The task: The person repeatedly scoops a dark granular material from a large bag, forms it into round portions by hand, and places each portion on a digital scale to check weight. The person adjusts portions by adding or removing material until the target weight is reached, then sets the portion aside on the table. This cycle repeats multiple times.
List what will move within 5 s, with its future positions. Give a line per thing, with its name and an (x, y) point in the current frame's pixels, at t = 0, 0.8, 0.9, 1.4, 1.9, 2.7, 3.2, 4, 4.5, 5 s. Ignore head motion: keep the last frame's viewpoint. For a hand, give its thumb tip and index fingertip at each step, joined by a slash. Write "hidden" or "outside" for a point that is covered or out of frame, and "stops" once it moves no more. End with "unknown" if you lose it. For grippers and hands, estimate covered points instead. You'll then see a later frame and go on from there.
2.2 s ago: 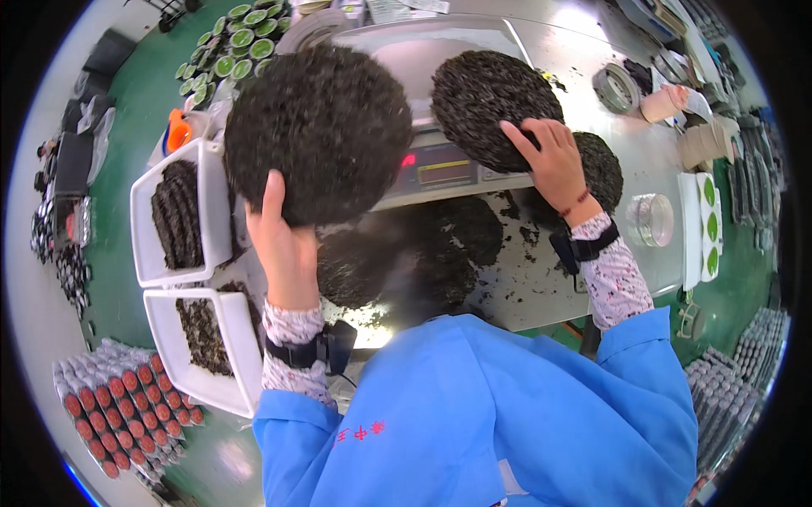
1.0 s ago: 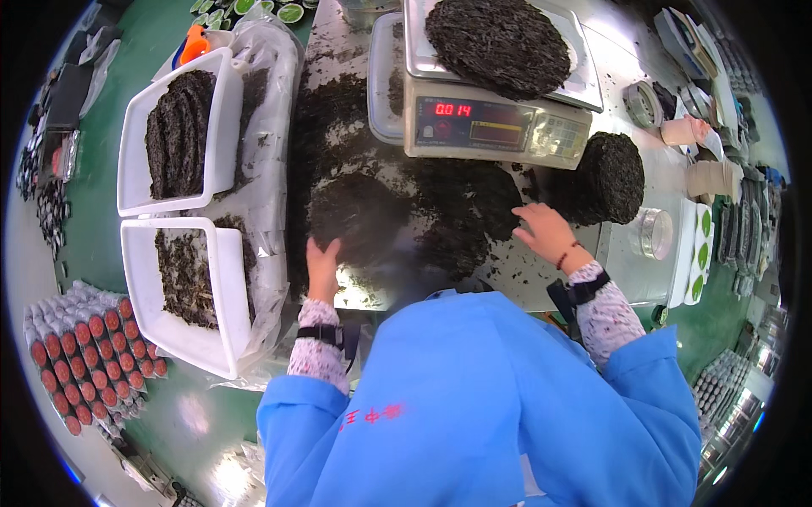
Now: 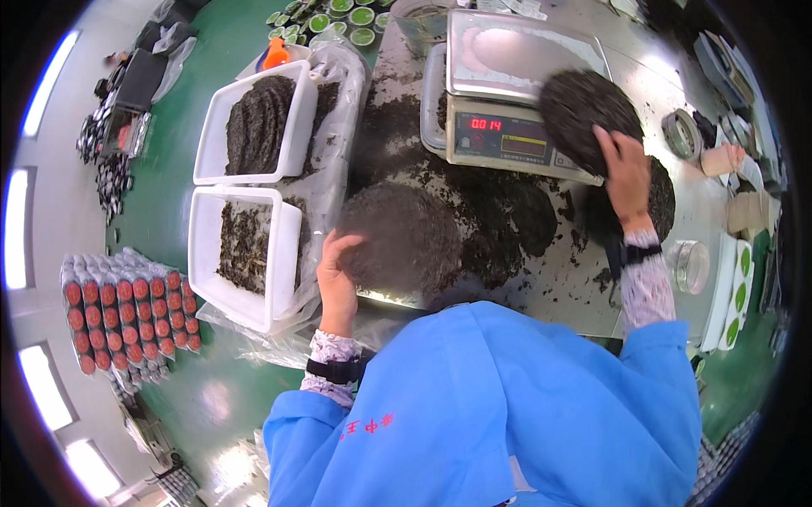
round dark seaweed cake: (590, 120) (647, 194) stops
round dark seaweed sheet: (398, 238) (486, 111) (524, 54) (511, 72) stops
flat seaweed piece: (527, 215) (527, 215) (527, 215) (534, 217) (590, 223) (476, 297) (380, 287) (395, 183) (394, 209) hidden
left hand: (355, 256)/(359, 240) (386, 233)/(373, 201) (350, 265)/(339, 242) (394, 416)/(389, 408) (502, 324)/(507, 314) (430, 286)/(428, 273) (414, 387)/(413, 378) (422, 415)/(418, 408) (336, 369)/(327, 352) (328, 339)/(335, 337)
right hand: (619, 159)/(602, 128) (536, 136)/(529, 125) (574, 82)/(565, 76) (540, 224)/(562, 202) (594, 240)/(606, 228) (495, 299)/(484, 286) (392, 284)/(383, 273) (420, 185)/(414, 169) (431, 197)/(428, 173) (311, 377)/(309, 372)

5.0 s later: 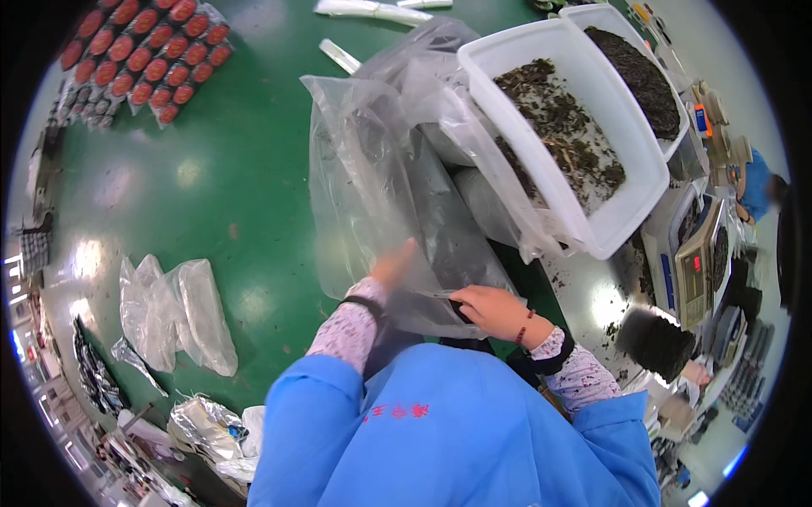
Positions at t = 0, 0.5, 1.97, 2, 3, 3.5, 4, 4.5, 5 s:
large clear plastic bag: (393, 209) (394, 199) (439, 241) stops
tall stack of round seaweed sheets: hidden (426, 228) (413, 276) (414, 276) (438, 268) (441, 274) (434, 288) (414, 245) (482, 239)
left hand: (416, 255)/(410, 255) (405, 262)/(411, 251) (380, 286)/(382, 269) (384, 287)/(385, 272) (435, 264)/(428, 237) (428, 263)/(423, 236) (401, 256)/(400, 233) (282, 182)/(310, 174) (240, 163)/(282, 136)
right hand: (464, 310)/(455, 299) (443, 243)/(445, 228) (424, 219)/(420, 218) (420, 226)/(421, 218) unknown

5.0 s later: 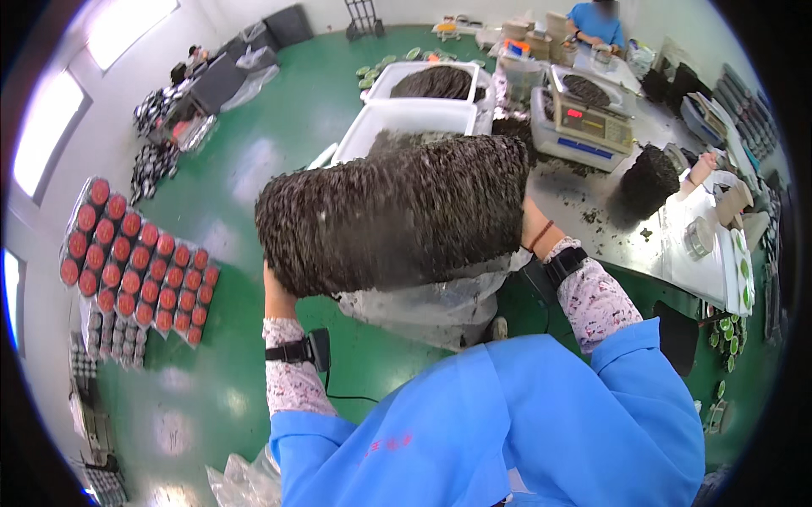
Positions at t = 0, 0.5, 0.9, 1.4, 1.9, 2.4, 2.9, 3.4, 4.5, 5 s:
tall stack of round seaweed sheets: (393, 213) (509, 202) (595, 183) (604, 204) (562, 156) (521, 126) (528, 110) (541, 117) stops
round dark seaweed sheet: hidden hidden hidden hidden hidden hidden (535, 99) (584, 64) (598, 73) (598, 73)
left hand: (269, 245)/(283, 230) (346, 213)/(371, 199) (485, 173)/(506, 176) (527, 218)/(547, 218) (537, 170)/(525, 183) (517, 134)/(480, 130) (516, 99)/(487, 79) (505, 117)/(485, 105) (527, 102)/(505, 89) (562, 102)/(538, 97)
right hand: (511, 178)/(486, 183) (604, 201)/(597, 179) (668, 198)/(661, 179) (655, 164)/(648, 149) (586, 136)/(580, 118) (564, 141)/(550, 104) (559, 140)/(545, 105) (601, 74)/(599, 77) (563, 116)/(547, 92) (568, 108)/(555, 81)

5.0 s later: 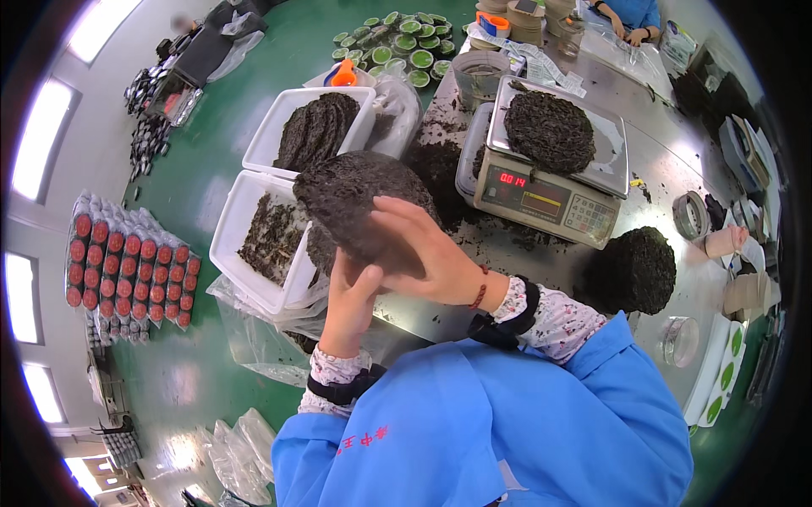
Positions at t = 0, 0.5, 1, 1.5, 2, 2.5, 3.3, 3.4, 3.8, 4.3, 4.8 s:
round dark seaweed sheet: (549, 131) (549, 131) (549, 131) (549, 131) (549, 131) (596, 185) (641, 271) stops
round dark seaweed cake: (362, 213) (378, 201) (356, 177) (401, 162) (412, 202) (509, 132) (557, 124) stops
round dark seaweed cake: hidden hidden hidden hidden hidden hidden hidden hidden hidden (359, 227) (337, 181)
left hand: (379, 266)/(368, 225) (368, 248)/(374, 221) (318, 243)/(314, 215) (352, 242)/(357, 210) (361, 225)/(362, 202) (478, 137)/(477, 124) (337, 235)/(296, 213) (322, 265)/(285, 257) (358, 267)/(306, 240) (355, 257)/(342, 227) (331, 244)/(323, 212)
right hand: (389, 278)/(379, 216) (396, 235)/(394, 183) (550, 125)/(535, 112) (504, 142)/(484, 125) (470, 167)/(467, 153) (605, 213)/(599, 191) (651, 270)/(658, 250) (623, 238)/(625, 218) (387, 301)/(371, 239) (408, 240)/(397, 217) (560, 175)/(571, 141)

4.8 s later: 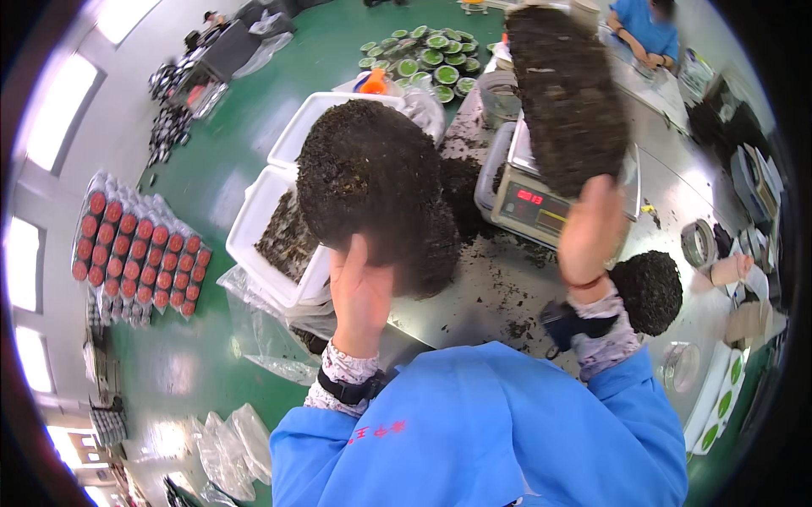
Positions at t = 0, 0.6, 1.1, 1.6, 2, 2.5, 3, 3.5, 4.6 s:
tall stack of round seaweed sheets: (412, 253) (412, 253) (412, 253) (412, 253) (397, 238) stops
round dark seaweed cake: (570, 144) (570, 144) (610, 206) (651, 286) (656, 290) stops
round dark seaweed cake: (368, 180) (471, 161) (569, 112) (564, 147) (564, 147) (564, 147) (564, 147) hidden (560, 143)
round dark seaweed cake: hidden hidden hidden hidden hidden (391, 236) (488, 121) (584, 111) (484, 65)
left hand: (356, 239)/(350, 210) (418, 196)/(418, 183) (544, 155)/(552, 124) (421, 214)/(411, 181) (357, 268)/(336, 247) (333, 254)/(347, 240) (404, 295)/(396, 245) (395, 286)/(402, 252) (457, 86)/(479, 89)
right hand: (572, 189)/(583, 158) (532, 158)/(522, 142) (622, 231)/(619, 207) (632, 292)/(642, 271) (424, 289)/(414, 234) (413, 290)/(398, 239) (544, 163)/(554, 144) (643, 164)/(639, 152) (565, 141)/(571, 122)

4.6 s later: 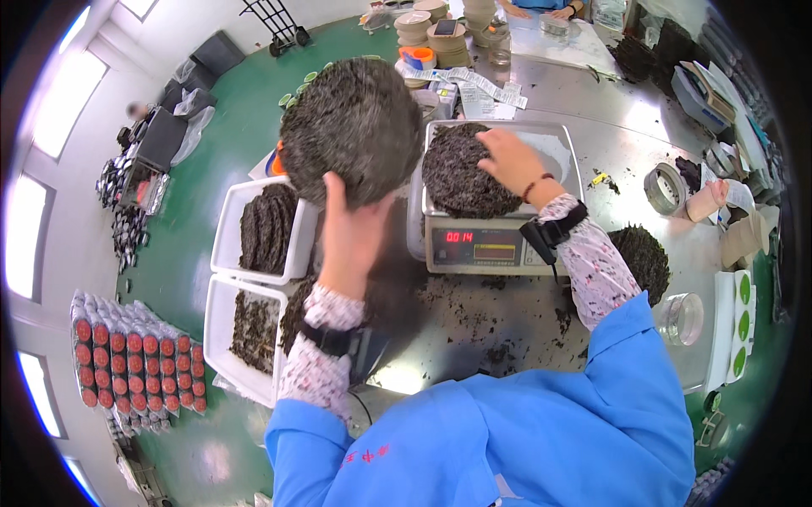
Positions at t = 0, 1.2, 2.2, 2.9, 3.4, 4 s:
round dark seaweed cake: (472, 171) (486, 175) (481, 171) (620, 227) (630, 265) (630, 265)
round dark seaweed cake: (350, 132) (418, 134) (379, 117) (494, 171) stops
left hand: (327, 173)/(358, 157) (403, 155)/(425, 150) (364, 141)/(378, 132) (470, 222)/(473, 175) (306, 349)/(269, 338) (313, 364)/(278, 345)
right hand: (477, 164)/(479, 139) (457, 183)/(463, 175) (480, 249)/(475, 224) (632, 263)/(629, 245) (588, 300)/(590, 268) (361, 383)/(335, 343)

